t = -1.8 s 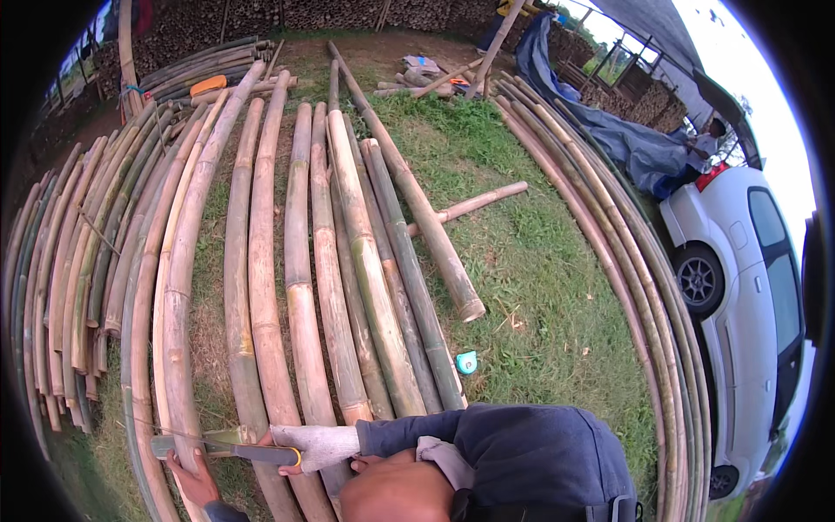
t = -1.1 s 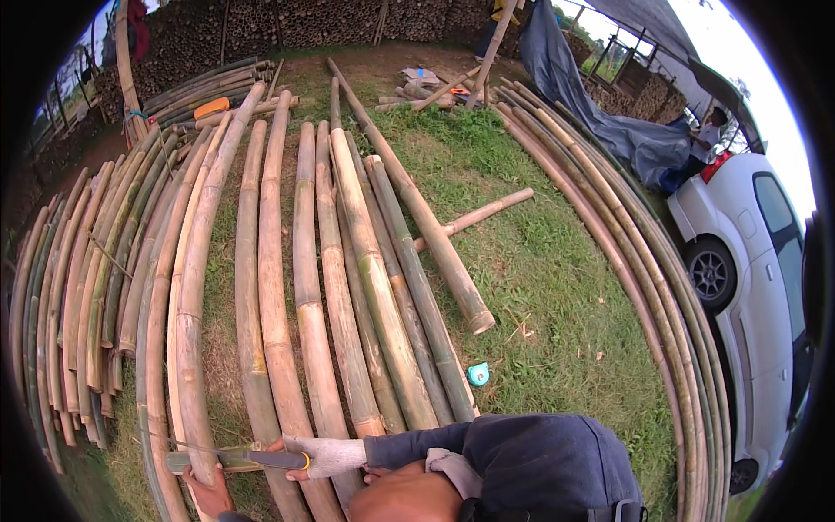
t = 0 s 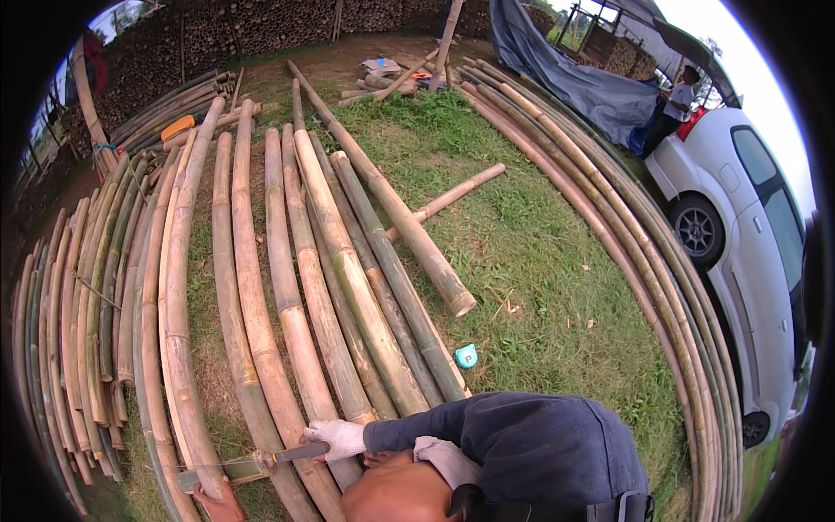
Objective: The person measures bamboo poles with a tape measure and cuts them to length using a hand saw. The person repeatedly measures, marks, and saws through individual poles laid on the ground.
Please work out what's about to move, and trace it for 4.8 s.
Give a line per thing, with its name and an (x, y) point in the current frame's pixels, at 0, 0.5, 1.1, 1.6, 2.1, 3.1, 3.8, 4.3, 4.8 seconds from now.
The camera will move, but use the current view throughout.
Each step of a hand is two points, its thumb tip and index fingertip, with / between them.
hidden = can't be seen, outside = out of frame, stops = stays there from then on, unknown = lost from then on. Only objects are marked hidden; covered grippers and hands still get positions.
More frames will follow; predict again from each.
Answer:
right hand: (317, 461)/(303, 442) (342, 470)/(319, 456) (336, 409)/(324, 391) (334, 394)/(327, 376) stops

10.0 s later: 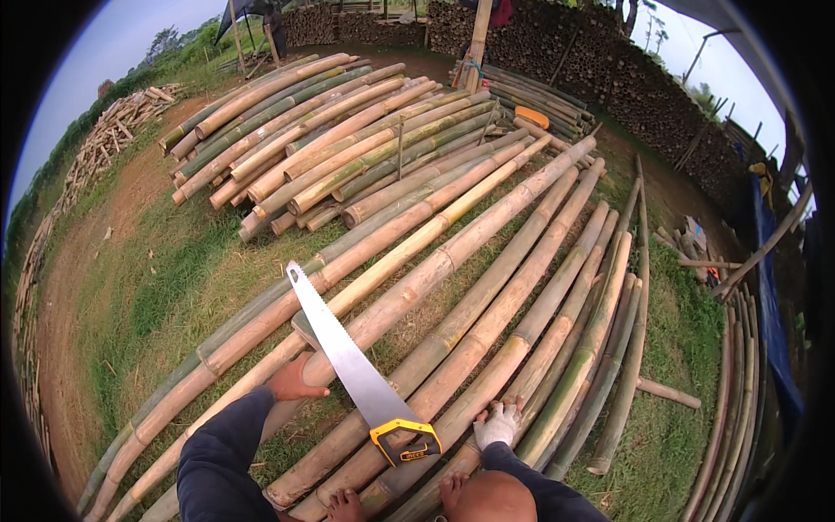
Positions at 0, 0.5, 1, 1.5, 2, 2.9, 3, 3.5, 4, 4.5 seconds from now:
left hand: (327, 393)/(314, 354) (318, 389)/(313, 353) (323, 390)/(307, 352) (323, 391)/(306, 352) (324, 393)/(307, 353) (321, 393)/(304, 354) (321, 393)/(304, 355) (325, 392)/(308, 354) (344, 388)/(332, 349) (343, 384)/(334, 348)

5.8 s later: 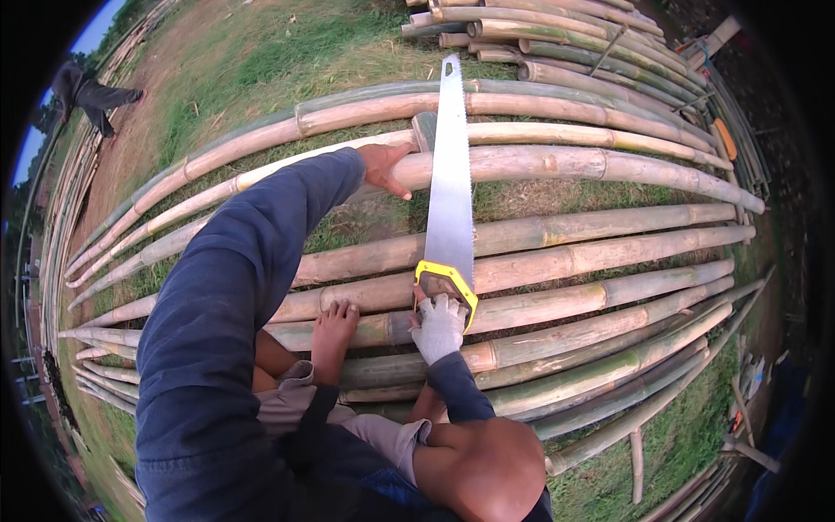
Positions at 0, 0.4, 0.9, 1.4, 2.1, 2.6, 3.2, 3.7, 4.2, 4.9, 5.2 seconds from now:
hand saw with yellow and black handle: (450, 209) (502, 234) (475, 206) (470, 226) (467, 196) (460, 181) (462, 150) (461, 152) (465, 168) (471, 217) (469, 175)
left hand: (406, 199)/(416, 151) (432, 192)/(432, 144) (446, 191)/(451, 147) (446, 194)/(453, 152) (445, 194)/(453, 150) (444, 192)/(442, 143) (441, 191)/(427, 149) (442, 191)/(428, 147) (441, 190)/(429, 147) (439, 190)/(428, 150) (446, 191)/(430, 152)
right hand: (414, 317)/(420, 284) (491, 353)/(536, 304) (459, 291)/(494, 262) (454, 307)/(486, 275) (462, 279)/(485, 246) (458, 259)/(479, 226) (463, 225)/(480, 194) (461, 228)/(479, 197) (465, 244)/(483, 216) (471, 294)/(485, 268) (466, 243)/(480, 218)

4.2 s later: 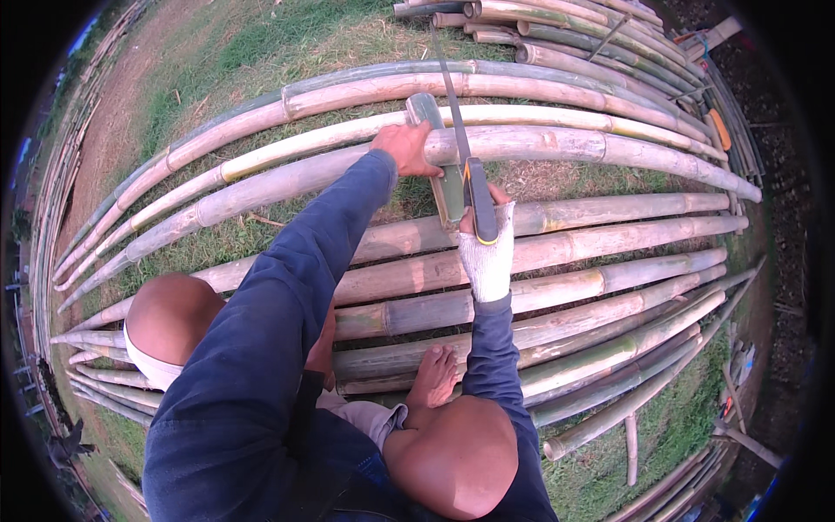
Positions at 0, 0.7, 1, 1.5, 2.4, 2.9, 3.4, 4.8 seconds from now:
hand saw with yellow and black handle: (465, 151) (470, 202) (460, 160) (470, 200) (475, 255) (474, 256) (472, 246) (456, 152)
right hand: (468, 233)/(487, 204) (473, 284)/(488, 257) (469, 232)/(484, 206) (484, 288)/(496, 267) (478, 341)/(490, 317) (478, 342)/(492, 320) (472, 331)/(486, 305) (454, 227)/(476, 191)

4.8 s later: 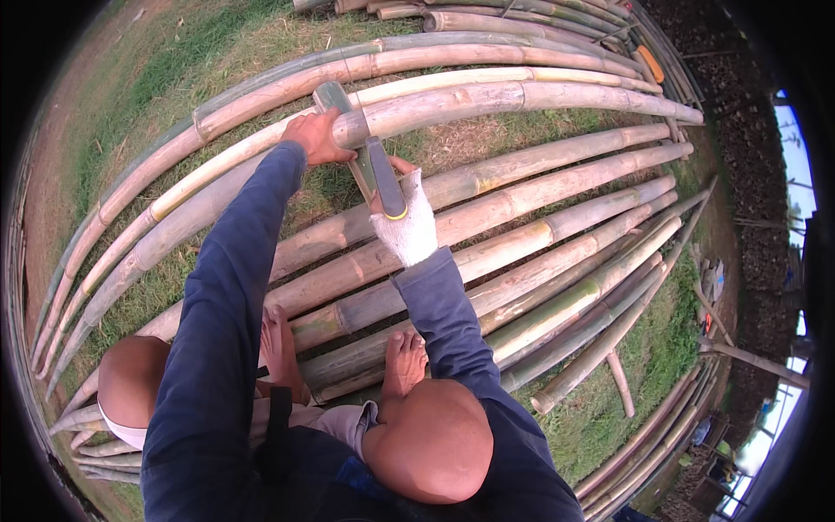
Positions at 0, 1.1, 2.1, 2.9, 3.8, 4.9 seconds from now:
hand saw with yellow and black handle: (368, 137) (385, 173) (365, 134) stops
long tapered tan bamboo pole: hidden hidden (682, 375) (676, 331) (673, 338) (673, 338)
left hand: (351, 157)/(334, 114) (354, 158)/(338, 117) (315, 136)/(315, 97) (297, 125)/(303, 118) (292, 135)/(288, 123) (319, 137)/(310, 109)
right hand: (382, 213)/(396, 171) (407, 247)/(413, 218) (558, 389)/(573, 391) (546, 411)/(537, 396) (587, 323)/(590, 319) (569, 358)/(582, 370)

